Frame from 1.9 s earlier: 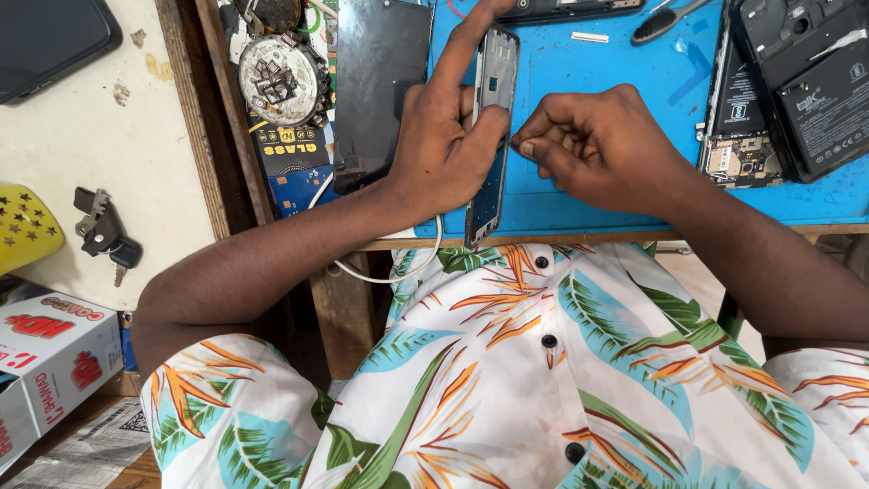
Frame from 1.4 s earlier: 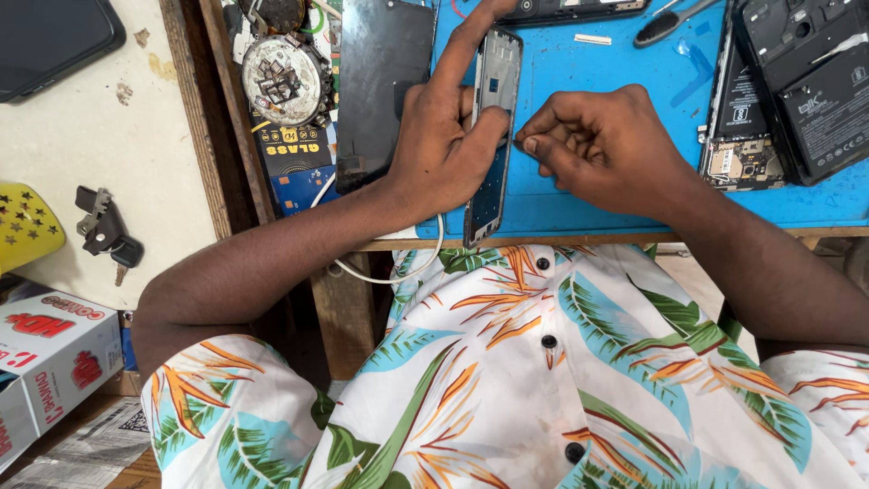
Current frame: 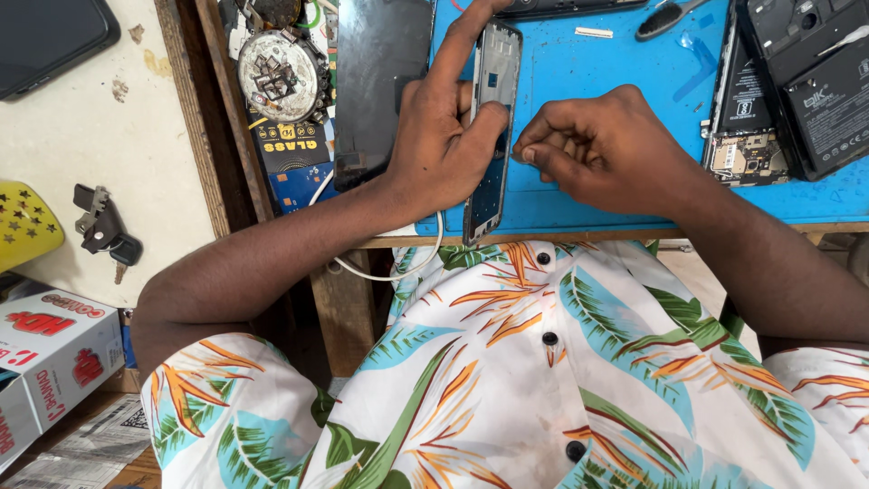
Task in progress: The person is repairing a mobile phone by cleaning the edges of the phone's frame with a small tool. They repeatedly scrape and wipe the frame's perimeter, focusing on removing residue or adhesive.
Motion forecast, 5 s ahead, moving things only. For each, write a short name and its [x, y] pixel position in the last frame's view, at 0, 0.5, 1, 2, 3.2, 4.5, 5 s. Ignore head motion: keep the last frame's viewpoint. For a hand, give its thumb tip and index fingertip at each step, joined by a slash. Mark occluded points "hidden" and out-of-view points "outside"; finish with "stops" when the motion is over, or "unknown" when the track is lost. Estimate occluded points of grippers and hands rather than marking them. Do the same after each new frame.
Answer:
silver and black phone frame: [492, 133] [493, 133] [491, 132] [490, 132] [584, 160] [518, 110] [447, 70]
small thin scraping tool: [515, 152] [513, 162] [510, 174] [507, 195] hidden hidden hidden
left hand: [490, 107]/[484, 6] [487, 107]/[485, 3] [489, 105]/[479, 6] [489, 103]/[472, 12] [521, 192]/[590, 193] [508, 159]/[506, 118] [449, 107]/[447, 64]
right hand: [532, 156]/[529, 151] [529, 169]/[531, 166] [526, 186]/[526, 179] [523, 204]/[524, 201] [646, 116]/[645, 83] [565, 109]/[572, 86] [582, 118]/[576, 89]

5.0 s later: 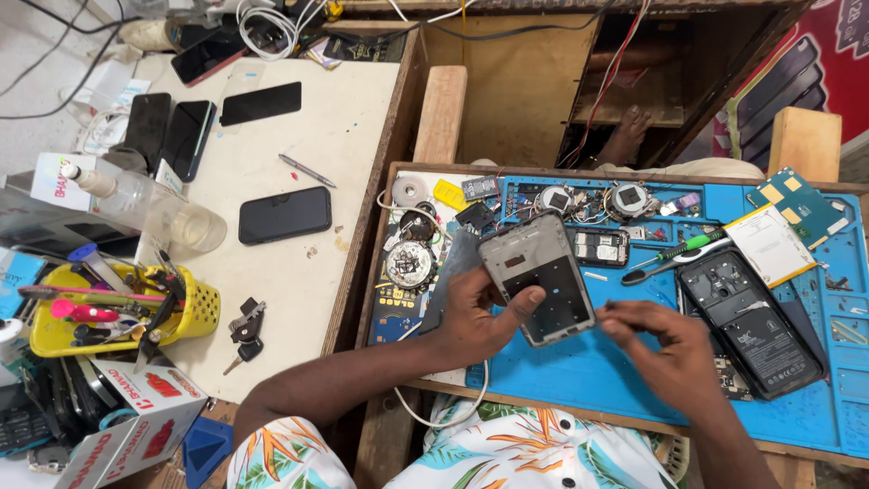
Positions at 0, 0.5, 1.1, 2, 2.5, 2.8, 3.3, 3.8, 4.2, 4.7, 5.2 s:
silver and black phone frame: [538, 280] [604, 342] [593, 331] [588, 358] stops
small thin scraping tool: hidden hidden hidden [571, 320] [567, 329] [570, 320] [575, 304] [582, 302] [583, 298] [581, 299] [588, 287]
left hand: [537, 295]/[536, 278] [529, 302]/[578, 315] [582, 339]/[590, 328] [576, 335]/[582, 349] [574, 338]/[586, 345] [578, 339]/[584, 347] [581, 344]/[585, 356] stops
right hand: [608, 333]/[603, 316] [654, 294]/[645, 279] [617, 296]/[607, 279] [586, 322]/[580, 311] [585, 333]/[575, 320] [600, 304]/[588, 290] [590, 315]/[580, 306] [593, 310]/[586, 301] [594, 303]/[589, 296] [591, 304]/[586, 296] [599, 295]/[590, 287]

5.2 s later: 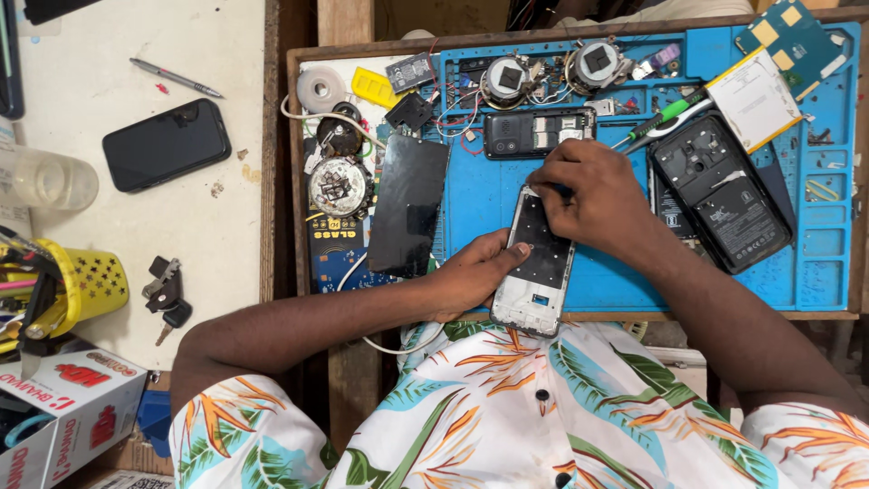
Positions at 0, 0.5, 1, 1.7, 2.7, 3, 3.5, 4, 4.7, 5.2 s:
small thin scraping tool: [531, 183] [535, 187] [527, 185] [523, 184] [525, 185] [534, 190] [525, 196] [532, 192] [522, 191] [515, 191]
left hand: [527, 249]/[536, 258] [527, 247]/[540, 254] [526, 249]/[539, 255] [525, 248]/[537, 255] [525, 253]/[526, 263] [526, 252]/[529, 266] [527, 256]/[531, 266] [528, 259]/[520, 267] [528, 246]/[546, 232] [526, 244]/[532, 249]
right hand: [544, 191]/[534, 184] [542, 199]/[545, 184] [535, 196]/[529, 183] [528, 191]/[528, 182] [530, 192]/[533, 181] [539, 197]/[549, 185] [535, 202]/[532, 192] [538, 196]/[545, 187] [547, 172]/[549, 162] [521, 194]/[527, 190]

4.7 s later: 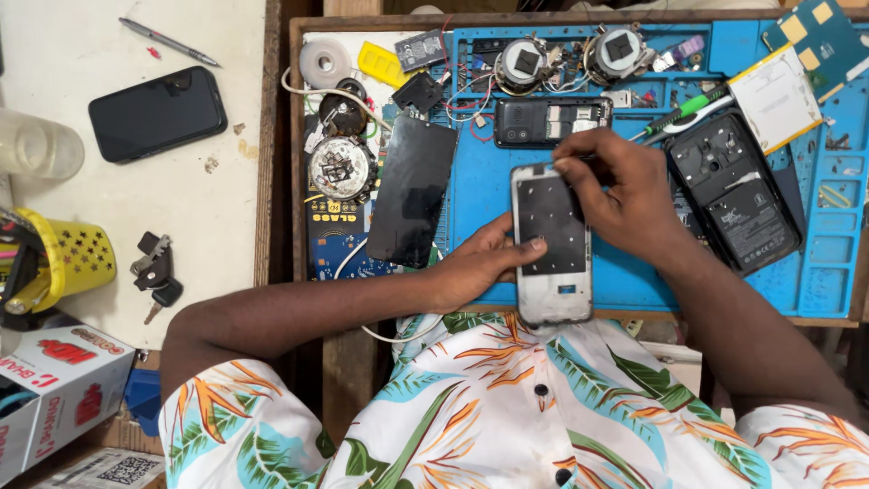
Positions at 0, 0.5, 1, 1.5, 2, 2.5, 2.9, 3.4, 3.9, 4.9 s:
small thin scraping tool: [537, 181] [530, 180] [516, 184] [510, 191] [514, 182] [508, 188] [515, 181] [519, 178] [518, 177] [512, 187]
left hand: [539, 237]/[555, 223] [535, 235]/[539, 240] [534, 237]/[531, 247] [533, 238]/[530, 248] [534, 238]/[532, 249] [533, 238]/[527, 250] [534, 238]/[532, 246] [534, 236]/[533, 246] [534, 237]/[530, 248] [536, 236]/[535, 254]
right hand: [563, 162]/[566, 152] [536, 184]/[543, 180] [521, 194]/[526, 187] [514, 196]/[518, 190] [520, 185]/[523, 180] [516, 189]/[520, 183] [524, 182]/[526, 176] [524, 178]/[524, 174] [521, 183]/[523, 180] [519, 193]/[521, 186]

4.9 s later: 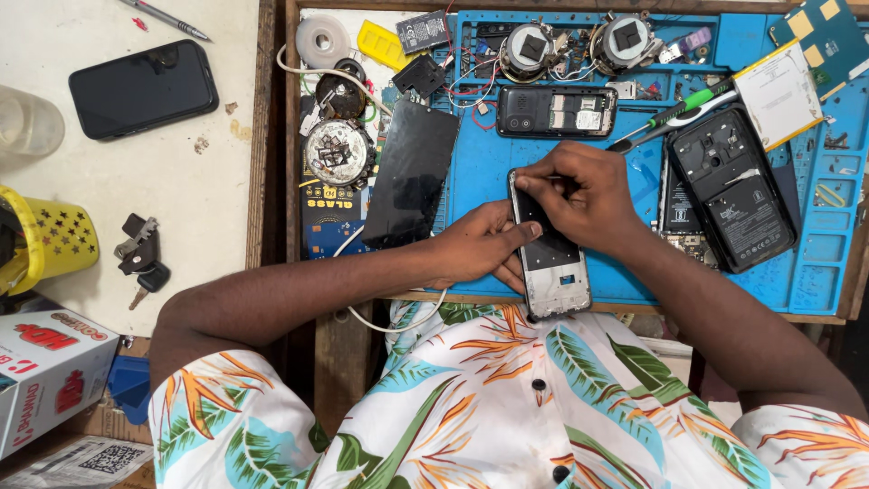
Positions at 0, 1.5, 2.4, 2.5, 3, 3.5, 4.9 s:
silver and black phone frame: [549, 243] [569, 201] [575, 221] [579, 212] [579, 205] stops
small thin scraping tool: [516, 177] hidden hidden [565, 157] [527, 181] [516, 190] [533, 160]
left hand: [538, 227]/[536, 245] [540, 206]/[553, 192] [508, 175]/[534, 179] [514, 178]/[534, 177] [521, 203]/[542, 178] stops
right hand: [522, 182]/[524, 175] [616, 142]/[625, 134] [583, 147]/[591, 135] [572, 159]/[578, 143] [535, 190]/[534, 174] [525, 197]/[526, 181] [540, 163]/[541, 156]

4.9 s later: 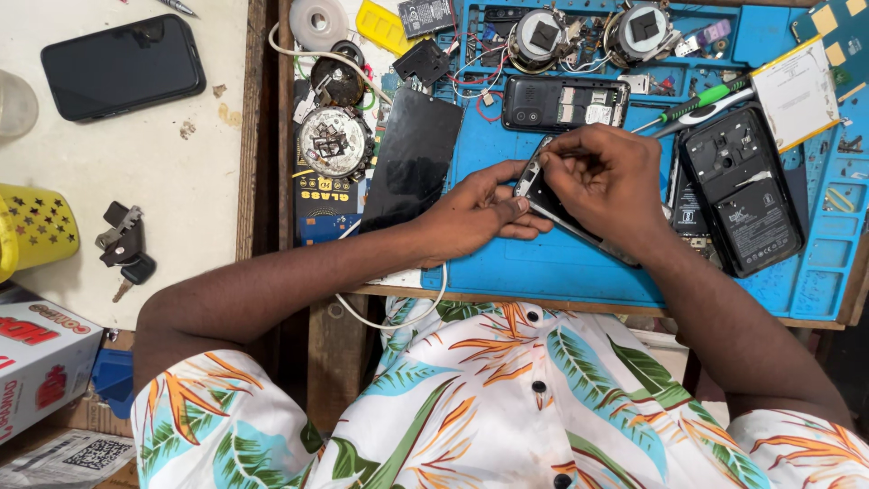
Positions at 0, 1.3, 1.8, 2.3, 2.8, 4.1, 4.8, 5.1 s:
silver and black phone frame: [581, 204] [576, 208] [577, 209] [575, 205] [576, 208] [574, 223] stops
small thin scraping tool: [542, 156] [543, 157] [540, 157] [546, 143] [544, 150] [527, 168] [535, 166] [534, 167]
left hand: [527, 199]/[545, 176] [525, 202]/[542, 175] [525, 202]/[539, 174] [524, 202]/[540, 174] [525, 201]/[539, 173] [525, 182]/[525, 202] [528, 190]/[526, 215] [525, 194]/[521, 213]
right hand: [548, 160]/[551, 152] [549, 159]/[550, 153] [548, 157]/[550, 153] [557, 143]/[559, 141] [552, 148]/[555, 146] [537, 170]/[535, 158] stops

